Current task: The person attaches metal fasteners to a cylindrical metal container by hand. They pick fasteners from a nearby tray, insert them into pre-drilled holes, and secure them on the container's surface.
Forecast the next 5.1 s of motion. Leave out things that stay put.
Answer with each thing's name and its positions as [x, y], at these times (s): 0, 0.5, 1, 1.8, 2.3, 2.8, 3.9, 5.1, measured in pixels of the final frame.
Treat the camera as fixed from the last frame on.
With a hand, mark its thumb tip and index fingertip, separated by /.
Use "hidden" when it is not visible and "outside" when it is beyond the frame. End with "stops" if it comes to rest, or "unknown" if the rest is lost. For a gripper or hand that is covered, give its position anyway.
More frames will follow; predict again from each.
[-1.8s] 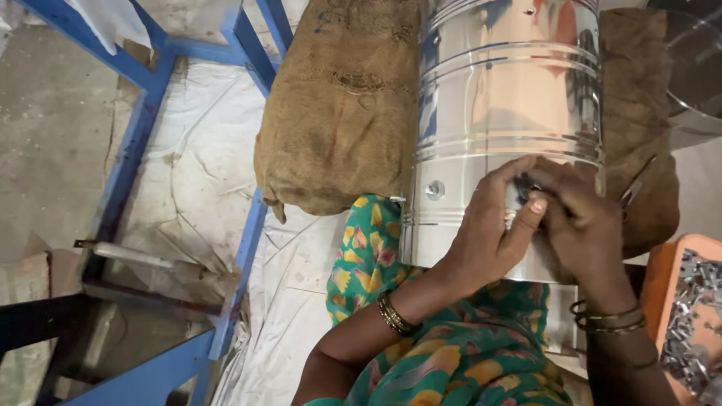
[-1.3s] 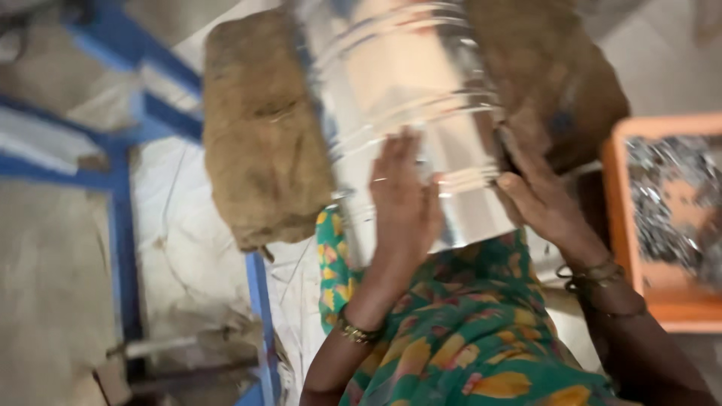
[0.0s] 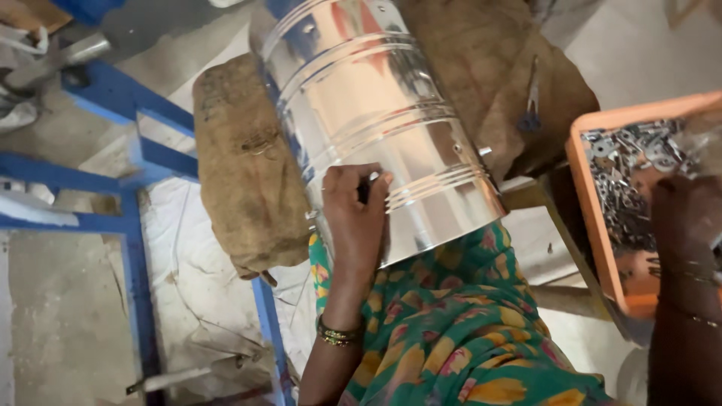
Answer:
shiny steel cylindrical container: [372, 118] [351, 120] [362, 122] [359, 124] [363, 127] stops
right hand: [666, 194]/[669, 192] [492, 263]/[475, 253] [432, 186]/[422, 177] [452, 185]/[443, 175] [449, 188]/[440, 177] [446, 188]/[437, 177] [440, 192]/[431, 180] [446, 189]/[437, 176]

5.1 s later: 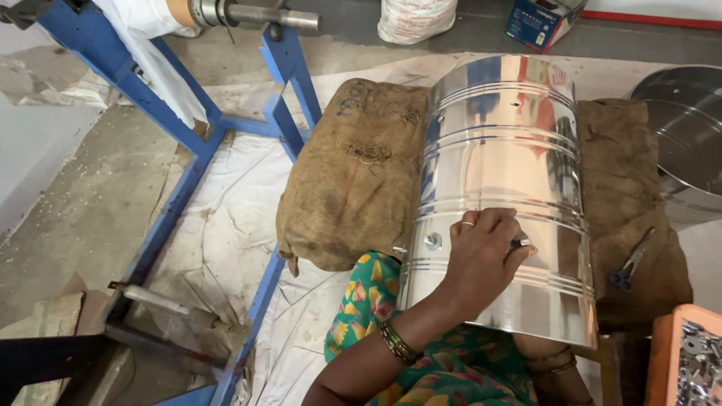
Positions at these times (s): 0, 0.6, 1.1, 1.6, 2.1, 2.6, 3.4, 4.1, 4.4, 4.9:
shiny steel cylindrical container: [502, 194] [502, 191] [501, 193] [501, 182] [495, 177] [483, 174] [506, 203] [532, 183] [536, 187] [537, 189]
metal bolt with washer: [523, 241] [525, 240] [522, 241] [503, 233] [452, 225] [441, 228] [447, 225] stops
left hand: [531, 253]/[519, 236] [531, 250]/[521, 240] [529, 250]/[521, 241] [509, 242]/[503, 231] [459, 229]/[456, 222] [448, 231]/[444, 226] [476, 246]/[478, 224] [535, 267]/[541, 253] [541, 272]/[539, 261] [543, 273]/[543, 259]
right hand: [532, 286]/[527, 269] [542, 286]/[538, 269] [539, 286]/[534, 269] [510, 306]/[511, 282] [550, 345]/[546, 351] [549, 317]/[559, 301] [568, 357]/[582, 317] [596, 352]/[609, 318] outside outside

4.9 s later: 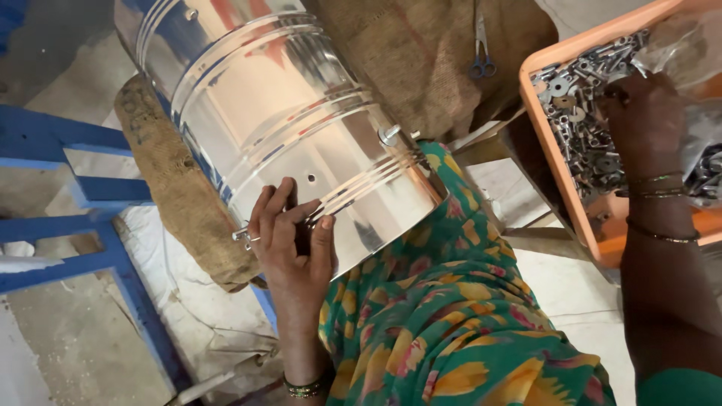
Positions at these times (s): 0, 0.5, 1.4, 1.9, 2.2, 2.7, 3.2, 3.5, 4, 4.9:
shiny steel cylindrical container: [280, 122] [285, 119] [278, 129] [266, 133] [264, 138] stops
round metal washer: hidden hidden [442, 137] [308, 212] [295, 213] [316, 205] [313, 210] [305, 210] [311, 210] [320, 208]
metal bolt: hidden hidden hidden [342, 175] [344, 175] [346, 184] [351, 198] [345, 205] [340, 203] [352, 192]
left hand: [326, 215]/[314, 204] [328, 214]/[315, 203] [321, 216]/[308, 207] [307, 217]/[298, 215] [289, 219]/[289, 222] [310, 224]/[297, 216] [309, 220]/[298, 209] [310, 231]/[283, 198] [319, 229]/[288, 192] [323, 234]/[302, 201]
right hand: [612, 106]/[614, 101] [605, 77]/[600, 83] [457, 133]/[449, 126] [347, 181]/[326, 178] [349, 178]/[328, 173] [331, 200]/[328, 196] [328, 207]/[329, 198] [320, 212]/[319, 200] [320, 219]/[300, 194] [336, 212]/[316, 190]

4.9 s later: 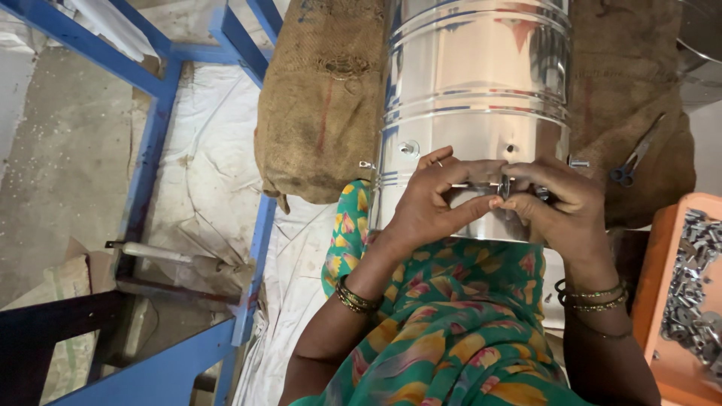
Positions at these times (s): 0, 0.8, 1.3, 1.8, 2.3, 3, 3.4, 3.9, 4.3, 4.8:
shiny steel cylindrical container: [476, 101] [476, 101] [476, 101] [476, 101] [476, 101] [476, 101] [470, 89] [467, 91] [471, 94] [487, 90]
round metal washer: [504, 186] [503, 182] [510, 181] [501, 184] [497, 181] [550, 144] [516, 145] [508, 148] stops
metal bolt: [541, 193] [546, 194] [549, 195] [513, 177] [500, 177] [534, 145] [523, 142] [510, 146] stops
left hand: [497, 208]/[501, 169] [503, 198]/[509, 165] [510, 202]/[509, 137] [502, 205]/[482, 123] [500, 202]/[469, 120] [498, 191]/[460, 120] [492, 189]/[465, 127] [491, 190]/[484, 147] [492, 187]/[485, 149] [491, 166]/[483, 129]
right hand: [506, 199]/[508, 170] outside [572, 190]/[608, 148] [531, 168]/[586, 118] [518, 183]/[551, 131] [554, 142]/[558, 135] [526, 148]/[533, 134] [510, 154]/[519, 136] [557, 136]/[560, 108] [558, 187]/[556, 167]

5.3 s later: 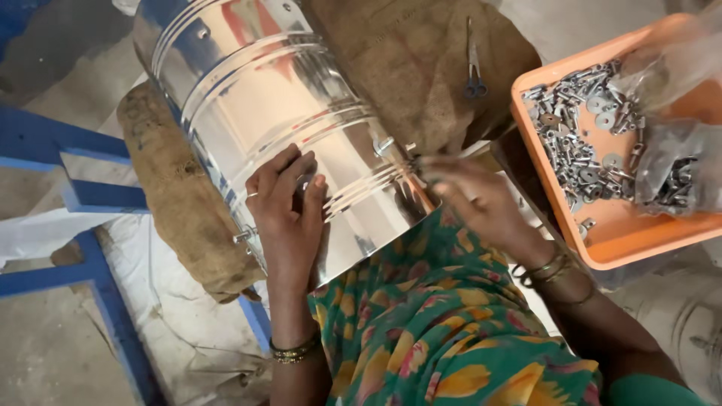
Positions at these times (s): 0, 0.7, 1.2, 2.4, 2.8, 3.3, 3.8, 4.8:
shiny steel cylindrical container: [288, 126] [281, 129] [267, 137] [273, 130] [275, 128] [284, 122] [286, 129] [287, 129]
round metal washer: [306, 184] [301, 183] [288, 191] [275, 197] [279, 194] stops
metal bolt: [307, 183] [302, 183] [287, 190] [282, 191] [286, 188] [287, 189] stops
left hand: [320, 181]/[309, 159] [311, 181]/[297, 160] [253, 186]/[258, 160] [296, 190]/[275, 194] [298, 188]/[280, 190] [298, 190]/[281, 192] [302, 191]/[284, 191] [302, 193]/[286, 196]
right hand: [440, 186]/[426, 176] [585, 137]/[586, 133] [493, 169]/[492, 160] [361, 165]/[347, 156] [369, 160]/[352, 150] [387, 148]/[366, 141] [378, 157]/[358, 149] [389, 149]/[368, 142]

